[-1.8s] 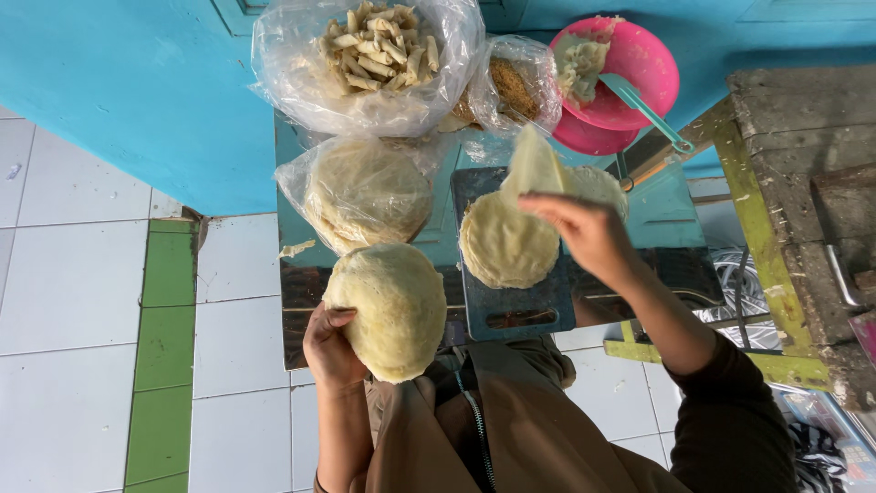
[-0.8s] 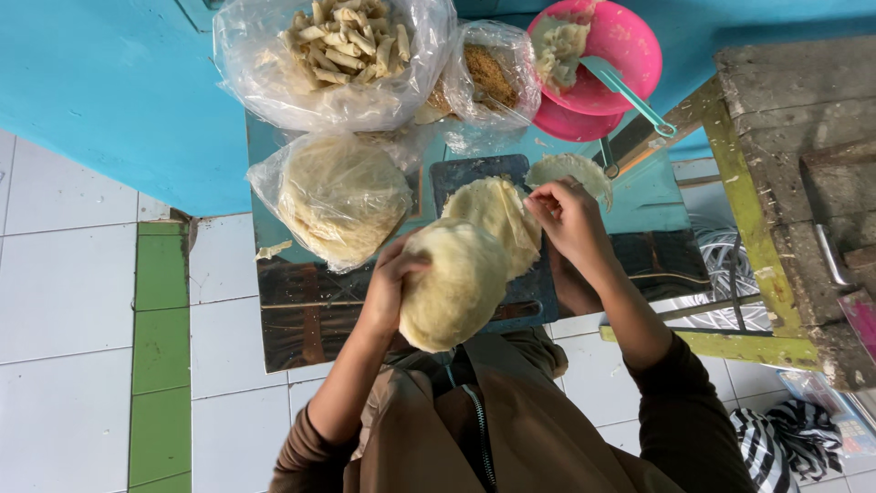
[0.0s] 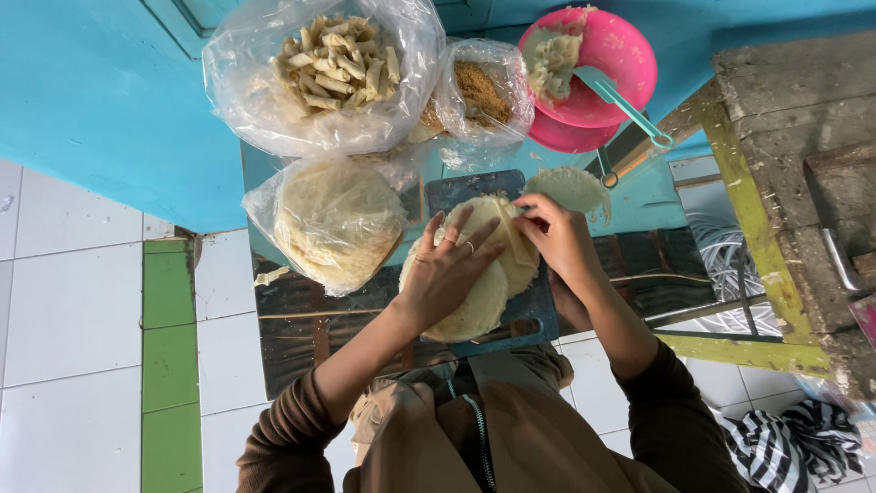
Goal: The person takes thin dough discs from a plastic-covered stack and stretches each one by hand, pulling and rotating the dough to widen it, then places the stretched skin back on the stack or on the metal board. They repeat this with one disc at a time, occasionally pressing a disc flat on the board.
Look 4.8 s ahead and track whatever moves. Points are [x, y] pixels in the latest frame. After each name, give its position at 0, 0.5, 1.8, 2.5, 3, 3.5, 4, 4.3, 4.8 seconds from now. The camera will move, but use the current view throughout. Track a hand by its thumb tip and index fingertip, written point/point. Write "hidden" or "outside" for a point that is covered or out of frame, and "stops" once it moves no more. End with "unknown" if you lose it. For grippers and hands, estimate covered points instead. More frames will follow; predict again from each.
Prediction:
left hand: [469, 268]/[497, 246] [476, 265]/[503, 241] [475, 238]/[497, 215] [509, 227]/[515, 214] [507, 220]/[513, 209] [505, 233]/[509, 227] [516, 231]/[515, 224] [512, 229]/[511, 223] [511, 225]/[509, 220]
right hand: [515, 221]/[518, 204] [529, 207]/[535, 193] [516, 219]/[516, 195] [521, 239]/[529, 227] [495, 252]/[516, 233] [496, 259]/[517, 246] [514, 255]/[524, 260] [512, 255]/[522, 246] [508, 252]/[519, 241]

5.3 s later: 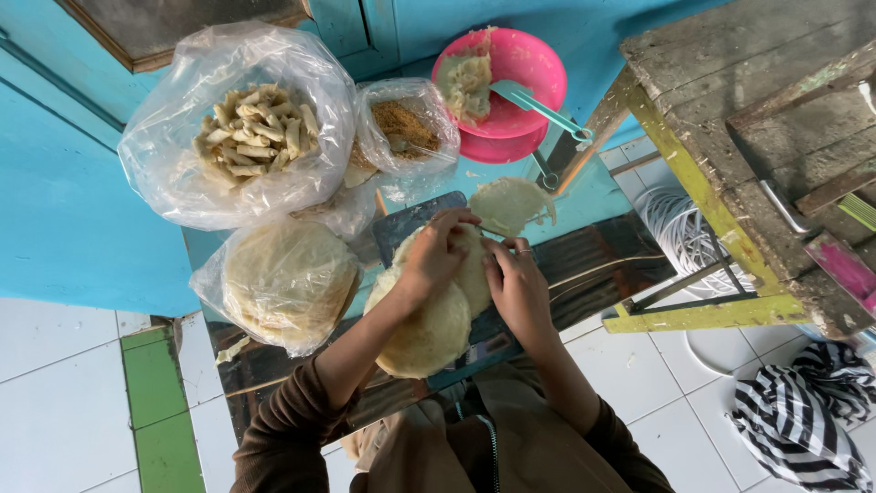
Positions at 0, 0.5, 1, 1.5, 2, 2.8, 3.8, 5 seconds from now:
stack of thin dough discs: [420, 326] [420, 326] [418, 319] [423, 320] [434, 361] [408, 321] [389, 311] [382, 312]
left hand: [461, 252]/[476, 220] [428, 237]/[423, 218] [412, 308]/[382, 278] [425, 304]/[399, 270] [423, 359]/[443, 316] [476, 376]/[418, 289] [408, 317]/[392, 258] [367, 303]/[387, 279]
right hand: [487, 260]/[488, 239] [479, 259]/[473, 243] [444, 292]/[449, 263] [448, 285]/[446, 244] [449, 323]/[441, 300] [469, 336]/[453, 263] [447, 306]/[444, 299] [454, 259]/[431, 248]

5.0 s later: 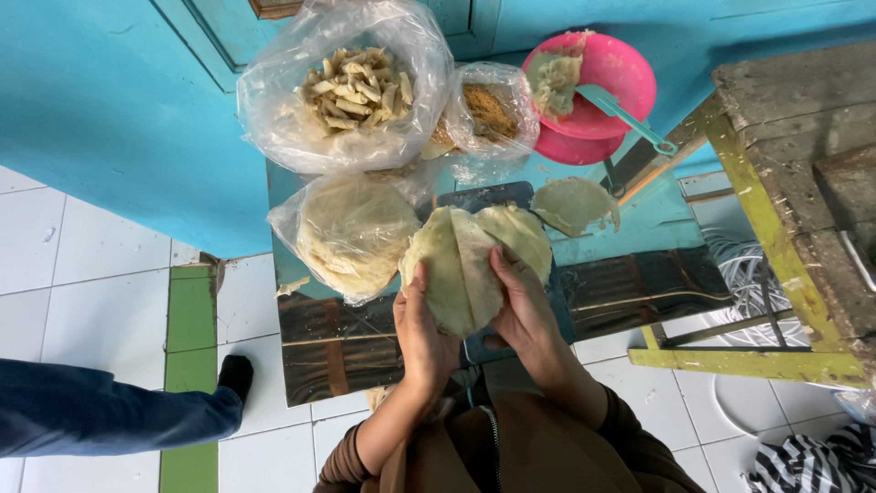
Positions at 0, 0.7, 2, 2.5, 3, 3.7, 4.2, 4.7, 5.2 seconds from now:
stack of thin dough discs: [441, 274] [418, 290] [412, 279] [432, 259] [437, 266] [431, 274] [428, 292] [406, 297] [365, 311]
thin dough disc: [478, 268] [514, 255] [491, 242] [491, 242] [491, 242] [491, 242] [491, 242] [491, 242] hidden
thin dough disc: hidden hidden hidden hidden hidden [468, 268] [495, 273] [522, 251] [503, 249]
left hand: [415, 272]/[436, 254] [364, 280]/[394, 263] [355, 293]/[384, 265] [416, 298]/[440, 271] [435, 295]/[441, 274] [416, 284]/[431, 255] [378, 275]/[406, 261] [344, 295]/[368, 275] [314, 317]/[343, 291]
right hand: [503, 249]/[482, 236] [578, 230]/[560, 223] [497, 285]/[493, 268] [444, 308]/[456, 292] [457, 294]/[453, 285] [502, 249]/[475, 242] [536, 235]/[516, 231] [579, 212]/[560, 204] [505, 290]/[484, 276]

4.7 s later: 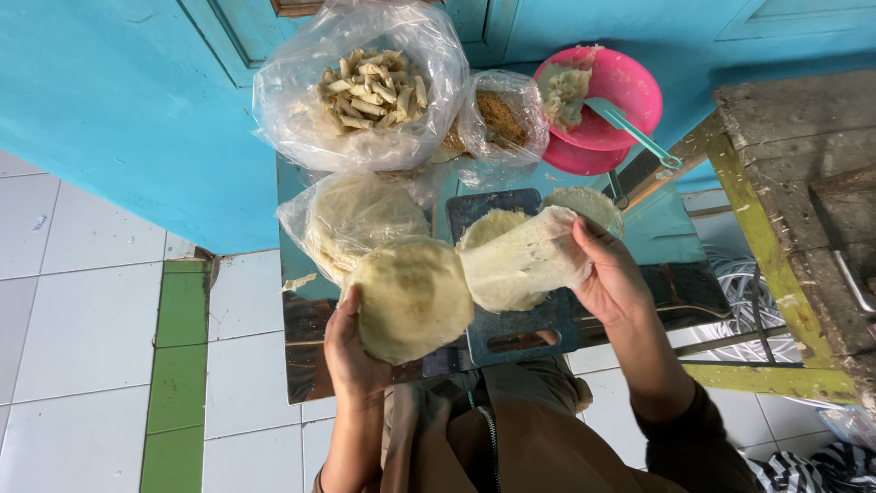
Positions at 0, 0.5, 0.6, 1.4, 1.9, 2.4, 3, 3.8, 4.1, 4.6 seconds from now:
stack of thin dough discs: [408, 299] [366, 311] [366, 309] [441, 270] [434, 282] [431, 283] [427, 285] [435, 293] [387, 291] [381, 289]
thin dough disc: [526, 257] [507, 255] [507, 256] [509, 253] [509, 253] [509, 253] [509, 253] [509, 253] [509, 253] hidden
thin dough disc: hidden hidden hidden hidden [470, 270] [464, 270] [461, 267] [506, 256] [561, 214] [506, 255]
left hand: [346, 294]/[371, 276] [315, 316]/[345, 291] [318, 316]/[347, 291] [412, 292]/[439, 272] [399, 288]/[432, 268] [397, 291]/[429, 264] [400, 294]/[425, 267] [379, 280]/[417, 268] [326, 289]/[365, 269] [324, 293]/[360, 267]
right hand: [582, 222]/[564, 213] [505, 296]/[486, 281] [505, 302]/[484, 283] [450, 321]/[458, 304] [510, 263]/[492, 260] [487, 285]/[471, 262] [477, 291]/[473, 275] [550, 241]/[535, 230] [595, 200]/[586, 181] [514, 313]/[490, 297]

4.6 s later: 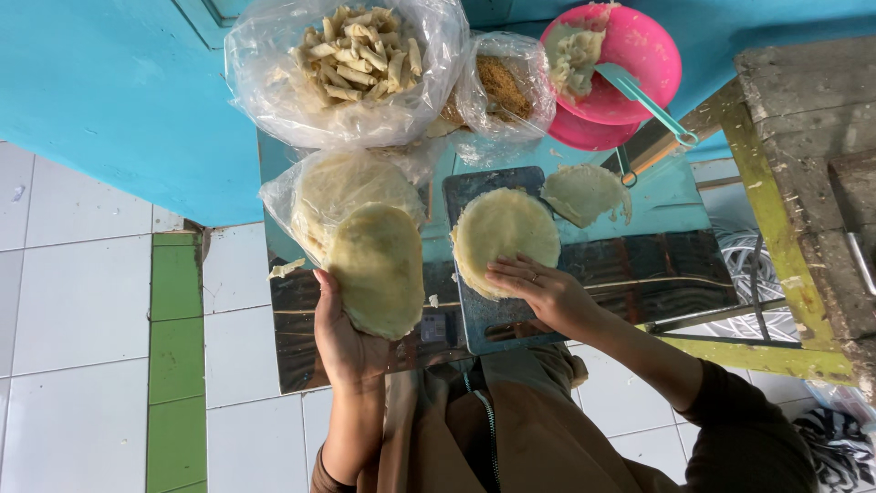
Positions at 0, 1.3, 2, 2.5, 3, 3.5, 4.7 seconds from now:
stack of thin dough discs: [375, 270] [444, 258] [442, 274] [379, 299] [350, 299] [415, 262] [421, 255]
thin dough disc: hidden hidden [490, 252] [538, 226] [509, 239] stops
left hand: [315, 275]/[353, 247] [457, 272]/[458, 249] [411, 269]/[424, 247] [334, 297]/[361, 271] [306, 302]/[331, 277] [384, 274]/[399, 248] [364, 258]/[406, 236]
right hand: [512, 292]/[488, 276] [470, 271]/[467, 263] [520, 227]/[502, 221] [591, 203]/[573, 189] [505, 287]/[482, 268] [476, 289]/[471, 277] [461, 317]/[465, 298]

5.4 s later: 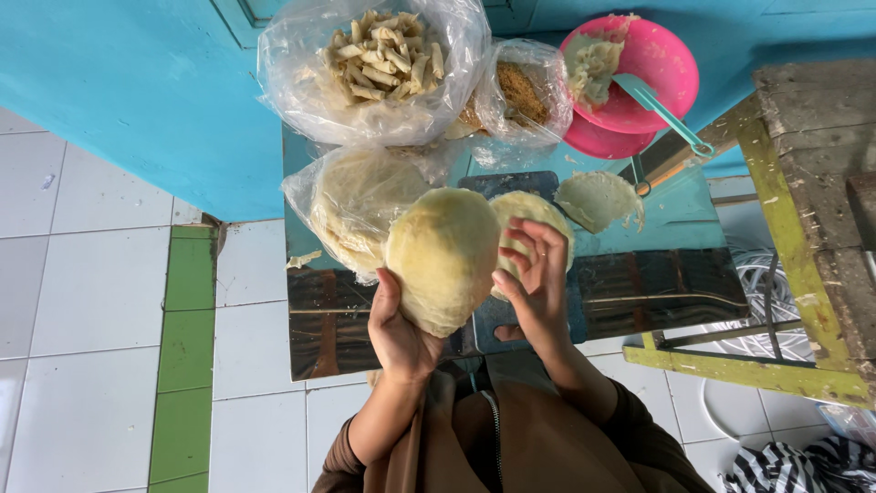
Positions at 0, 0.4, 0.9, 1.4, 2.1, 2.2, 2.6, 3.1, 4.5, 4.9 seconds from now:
stack of thin dough discs: [442, 260] [461, 278] [457, 249] [474, 255] [479, 259] [477, 255] [477, 270] [479, 272] [468, 268] [457, 274]
left hand: [374, 274]/[416, 245] [354, 292]/[440, 264] [473, 289]/[455, 242] [504, 312]/[457, 242] [453, 275]/[467, 246] [478, 288]/[475, 240] [473, 274]/[488, 251] [464, 290]/[479, 253] [455, 290]/[467, 270] [433, 285]/[451, 265]
right hand: [497, 274]/[520, 227] [511, 266]/[509, 245] [486, 255]/[490, 226] [510, 271]/[501, 260] [526, 252]/[508, 253] [533, 257]/[514, 250] [495, 273]/[493, 263] [511, 267]/[505, 246] [486, 273]/[499, 253] [489, 263]/[494, 254]

